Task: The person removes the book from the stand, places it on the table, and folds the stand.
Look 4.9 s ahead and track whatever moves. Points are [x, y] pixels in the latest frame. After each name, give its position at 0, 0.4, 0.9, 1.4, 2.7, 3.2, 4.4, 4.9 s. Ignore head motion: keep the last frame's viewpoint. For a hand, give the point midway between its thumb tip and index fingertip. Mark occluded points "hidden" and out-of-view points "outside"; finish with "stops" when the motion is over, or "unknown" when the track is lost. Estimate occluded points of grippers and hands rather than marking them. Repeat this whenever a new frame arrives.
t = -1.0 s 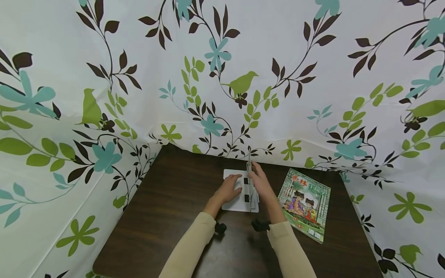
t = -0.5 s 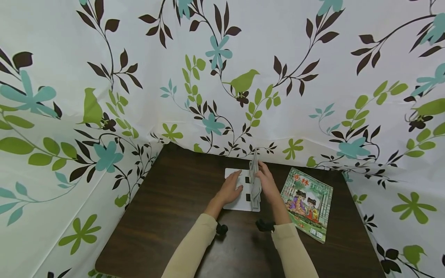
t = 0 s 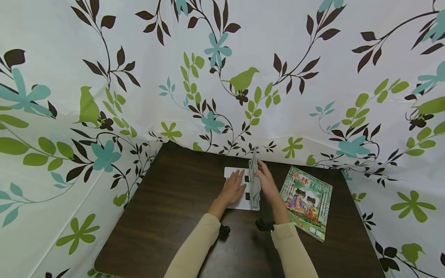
white folding book stand: [249, 185] [249, 185] [250, 184] [249, 184] [249, 184] [249, 185] [240, 180] [237, 182]
left hand: [243, 179] [245, 180] [246, 183] [246, 185] [247, 178] [250, 170] [227, 176] [218, 182]
right hand: [256, 167] [256, 166] [255, 166] [255, 166] [253, 166] [252, 168] [231, 182] [224, 189]

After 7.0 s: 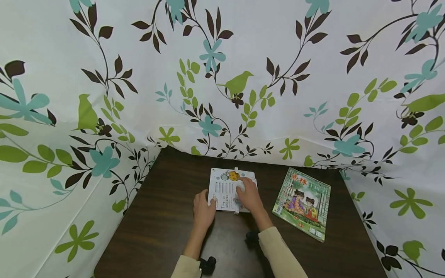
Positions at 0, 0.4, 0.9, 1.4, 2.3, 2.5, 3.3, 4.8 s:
left hand: [208, 197] [211, 205] [214, 212] [213, 211] [210, 202] [209, 200] [209, 190] [215, 171]
right hand: [237, 184] [247, 181] [247, 182] [247, 184] [249, 187] [249, 188] [249, 193] [245, 205]

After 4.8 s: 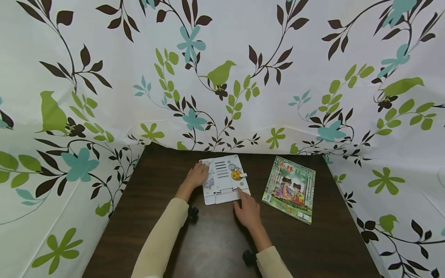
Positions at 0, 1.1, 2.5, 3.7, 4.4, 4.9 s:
left hand: [203, 166] [215, 162] [213, 203] stops
right hand: [235, 197] [232, 202] [235, 209] [234, 205] stops

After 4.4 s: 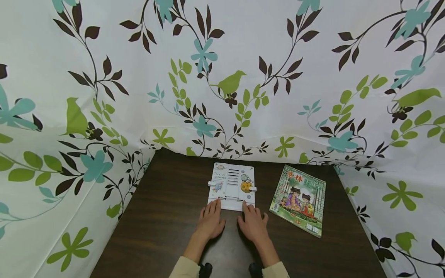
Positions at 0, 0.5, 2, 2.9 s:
left hand: [220, 212] [220, 212] [210, 187] [211, 186]
right hand: [239, 212] [240, 212] [248, 202] [247, 201]

